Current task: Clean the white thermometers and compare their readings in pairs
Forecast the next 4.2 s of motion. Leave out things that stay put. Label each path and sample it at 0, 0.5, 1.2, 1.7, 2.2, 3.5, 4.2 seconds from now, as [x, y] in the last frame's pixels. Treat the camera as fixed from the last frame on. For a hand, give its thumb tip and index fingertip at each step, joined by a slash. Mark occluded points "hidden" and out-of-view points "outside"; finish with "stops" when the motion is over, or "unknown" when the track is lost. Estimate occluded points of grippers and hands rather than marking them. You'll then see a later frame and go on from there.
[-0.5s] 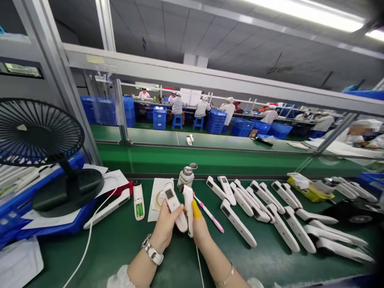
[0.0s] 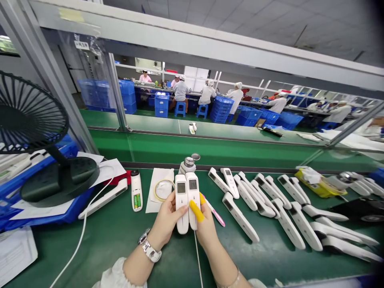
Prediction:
white infrared thermometer: [182, 203] [194, 163] [196, 173] [195, 168] [194, 168] [216, 177] [207, 174]
white infrared thermometer: [194, 201] [218, 169] [215, 172] [208, 169] [207, 169] [239, 176] [235, 181]
left hand: [188, 205]/[185, 189] [210, 163]/[198, 151] [182, 152]/[187, 151] [202, 154]/[190, 149] [199, 154]/[190, 146] [241, 189]/[215, 165] [218, 164]/[205, 154]
right hand: [191, 201]/[191, 187] [222, 176]/[221, 156] [228, 168]/[219, 157] [215, 169]/[218, 155] [218, 171]/[220, 158] [256, 167]/[241, 162] [251, 158]/[241, 148]

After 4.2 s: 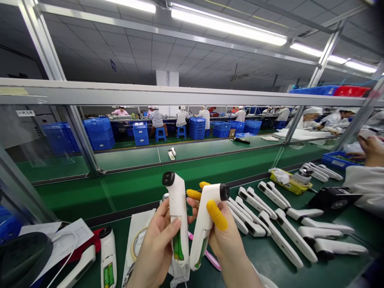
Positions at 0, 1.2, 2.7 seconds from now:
white infrared thermometer: [178, 220] [183, 230] [184, 225]
left hand: [182, 210]/[174, 195] [197, 224]/[185, 201] [181, 217]/[175, 197]
right hand: [207, 199]/[203, 182] [199, 206]/[204, 180] [213, 200]/[223, 180]

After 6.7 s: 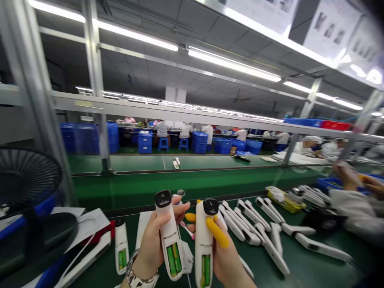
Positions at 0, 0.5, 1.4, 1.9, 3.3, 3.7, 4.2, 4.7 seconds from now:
white infrared thermometer: [169, 235] [159, 224] [164, 221] [167, 221] [168, 222] [168, 222] [179, 210] [180, 202]
white infrared thermometer: [205, 242] [178, 222] [187, 219] [182, 222] [180, 214] [182, 221] [192, 209] [194, 213]
crumpled white cleaning cloth: [187, 258] [187, 258] [187, 258] [187, 258] [187, 258] [187, 258] [187, 258] [178, 253]
left hand: [171, 209]/[180, 198] [159, 204]/[164, 187] [167, 199]/[158, 186] [154, 196]/[160, 187] [157, 197]/[158, 188] [160, 197]/[161, 189] [192, 216]/[189, 198] [193, 222]/[194, 213]
right hand: [208, 215]/[199, 207] [182, 202]/[177, 195] [186, 200]/[189, 186] [184, 198]/[186, 187] [175, 205]/[175, 191] [183, 204]/[183, 190] [181, 202]/[195, 180] [181, 246]/[181, 231]

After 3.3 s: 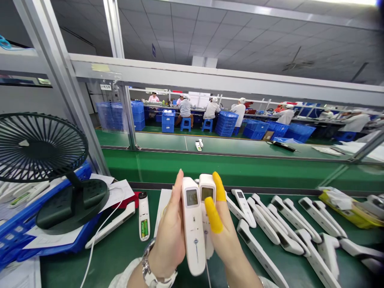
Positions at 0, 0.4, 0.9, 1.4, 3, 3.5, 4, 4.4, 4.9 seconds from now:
white infrared thermometer: [193, 226] [192, 223] [206, 208] [207, 196] hidden [211, 212] [220, 221] [239, 236] [235, 232]
white infrared thermometer: [208, 212] [210, 220] [223, 208] [227, 215] hidden [244, 243] [257, 257] [261, 242] [263, 254]
crumpled white cleaning cloth: [206, 249] [206, 249] [206, 249] [200, 247] [210, 235] hidden hidden hidden hidden
left hand: [179, 185]/[180, 173] [182, 185]/[183, 175] [227, 222]/[219, 192] [226, 228]/[225, 211] unknown
right hand: [202, 200]/[201, 180] [213, 201]/[210, 180] [210, 198]/[228, 170] [203, 237]/[203, 221] [230, 209]/[217, 206] [256, 228]/[242, 209] [292, 249]/[256, 222] [264, 237]/[255, 210] [277, 247]/[259, 212]

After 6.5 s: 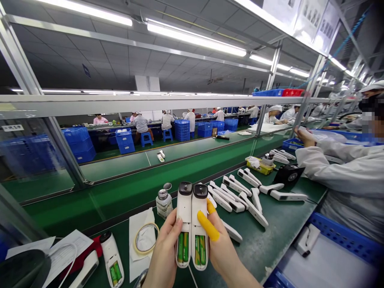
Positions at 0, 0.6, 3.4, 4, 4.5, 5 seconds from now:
white infrared thermometer: [184, 224] [183, 225] [323, 249] [338, 240] hidden hidden
white infrared thermometer: [200, 224] [216, 220] [343, 249] [349, 239] hidden hidden
right hand: [202, 210]/[200, 191] [214, 207]/[213, 194] [322, 254]/[326, 256] [262, 234]/[254, 219] [227, 253]/[216, 244] [209, 238]/[211, 220]

